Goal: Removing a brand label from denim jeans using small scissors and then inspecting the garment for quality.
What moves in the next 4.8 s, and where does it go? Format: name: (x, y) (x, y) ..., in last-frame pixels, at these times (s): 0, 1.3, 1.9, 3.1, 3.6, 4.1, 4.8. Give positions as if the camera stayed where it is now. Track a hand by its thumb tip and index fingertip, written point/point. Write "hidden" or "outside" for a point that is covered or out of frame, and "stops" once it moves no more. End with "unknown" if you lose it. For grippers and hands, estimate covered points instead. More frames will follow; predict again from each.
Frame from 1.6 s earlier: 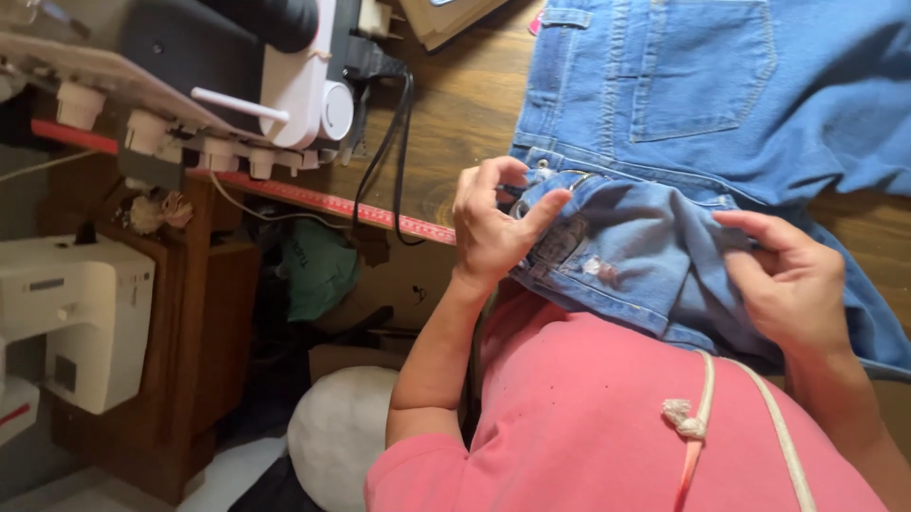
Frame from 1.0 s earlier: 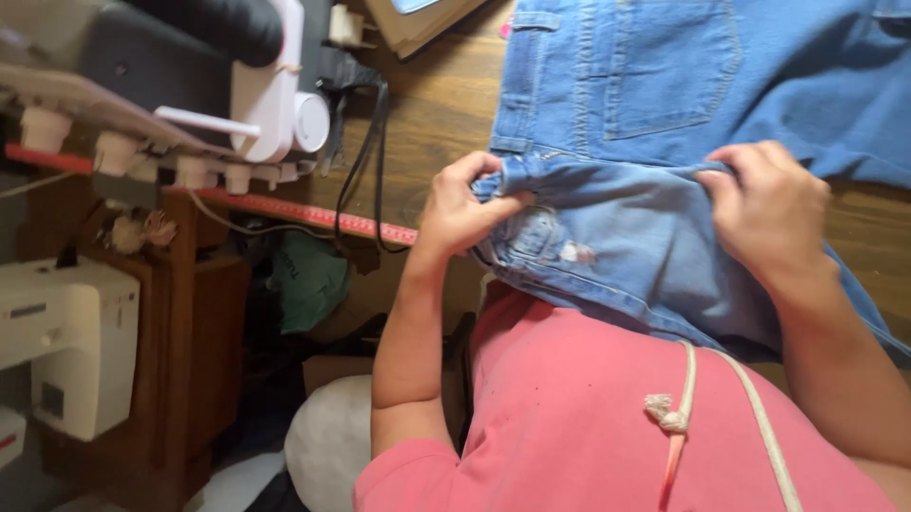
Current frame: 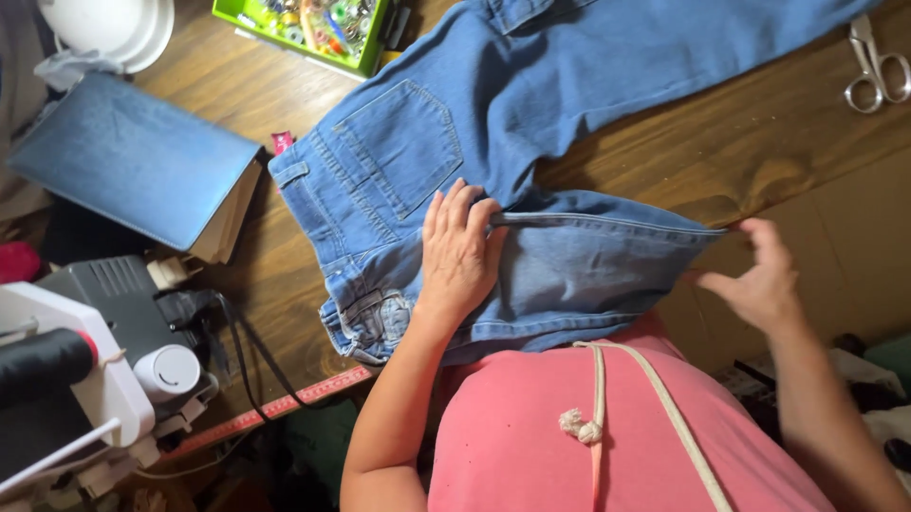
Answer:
faded distressed jeans: (562, 273) (599, 218) (596, 227) (575, 211) (564, 213) (569, 215) (549, 233)
left hand: (499, 227)/(495, 209) (496, 204)/(470, 185) (490, 198)/(478, 197) (468, 192)/(454, 180) (472, 191)/(447, 187) (458, 173)/(441, 181) (462, 261)/(409, 233)
right hand: (699, 273)/(735, 227) (823, 144)/(842, 142) (797, 187)/(831, 197) (772, 97)/(800, 81) (774, 97)/(811, 89) (755, 99)/(781, 78) (644, 164)/(661, 145)

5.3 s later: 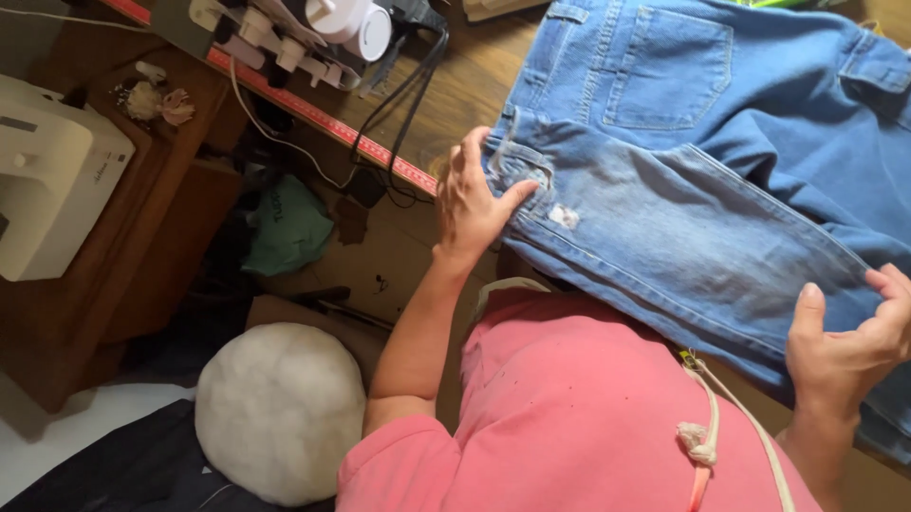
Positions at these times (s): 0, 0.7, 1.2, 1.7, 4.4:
faded distressed jeans: (690, 242) outside outside outside hidden
blue cargo jeans: (776, 128) (776, 128) (786, 213) (817, 233) (732, 199)
left hand: (536, 181)/(488, 129) (550, 155)/(509, 95) (518, 136)/(504, 138) (822, 174)/(871, 160) outside
right hand: (807, 287)/(866, 274) outside unknown

